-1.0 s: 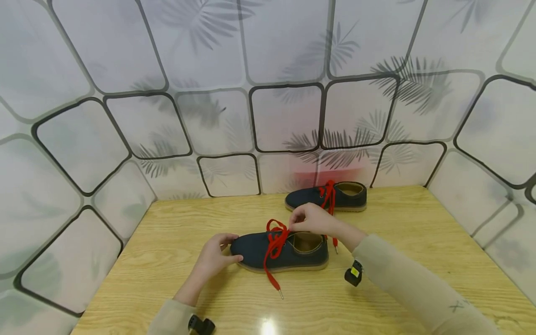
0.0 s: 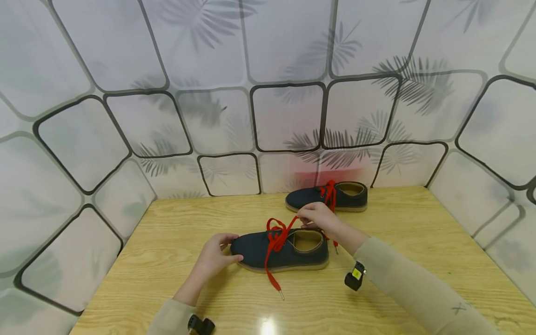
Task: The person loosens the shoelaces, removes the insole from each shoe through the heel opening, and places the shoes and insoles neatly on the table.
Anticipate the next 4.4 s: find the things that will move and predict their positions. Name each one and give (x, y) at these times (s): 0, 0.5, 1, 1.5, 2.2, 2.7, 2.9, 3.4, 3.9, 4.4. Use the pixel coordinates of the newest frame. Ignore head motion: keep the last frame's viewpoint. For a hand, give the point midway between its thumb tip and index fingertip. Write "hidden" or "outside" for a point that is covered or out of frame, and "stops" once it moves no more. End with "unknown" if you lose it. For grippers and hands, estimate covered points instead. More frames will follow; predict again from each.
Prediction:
right hand: (297, 218) (293, 216) (290, 225) (287, 231) (291, 225) (294, 220) (294, 218) (295, 217) (294, 220) (288, 224)

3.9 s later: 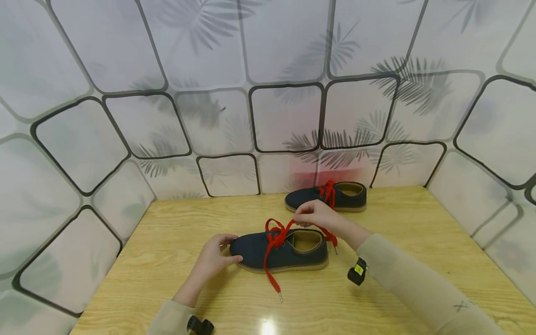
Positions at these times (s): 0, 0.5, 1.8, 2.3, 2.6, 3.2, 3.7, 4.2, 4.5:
right hand: (293, 220) (287, 224) (290, 227) (293, 221) (290, 223) (288, 232) (289, 229) (291, 226) (292, 224)

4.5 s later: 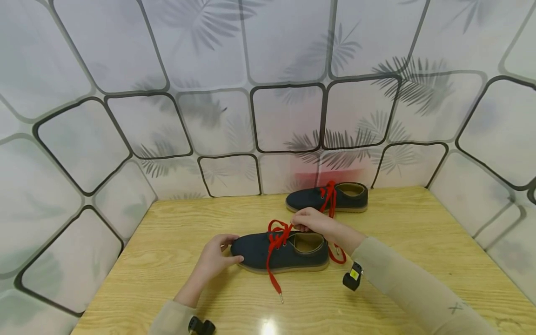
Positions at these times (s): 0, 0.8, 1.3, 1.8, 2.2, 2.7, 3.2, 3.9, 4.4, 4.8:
red shoelace: (278, 240) (279, 240) (279, 239) (279, 239) (279, 239) (277, 239) (267, 253) (275, 239) (264, 262) (266, 256)
right hand: (293, 224) (297, 218) (299, 217) (302, 219) (299, 222) (282, 232) (260, 251) (253, 276) (265, 257) (273, 239)

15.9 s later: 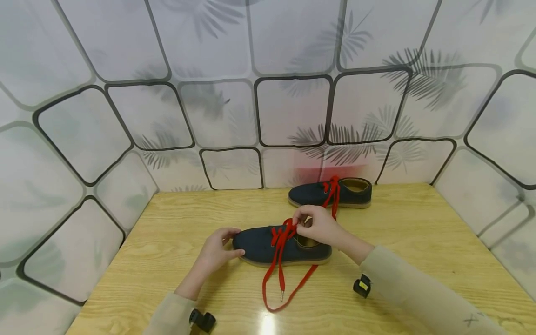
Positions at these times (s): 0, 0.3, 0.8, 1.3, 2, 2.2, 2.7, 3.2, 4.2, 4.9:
right hand: (296, 227) (293, 229) (297, 225) (291, 225) (300, 222) (297, 227) (295, 224) (302, 214) (303, 225) (310, 213)

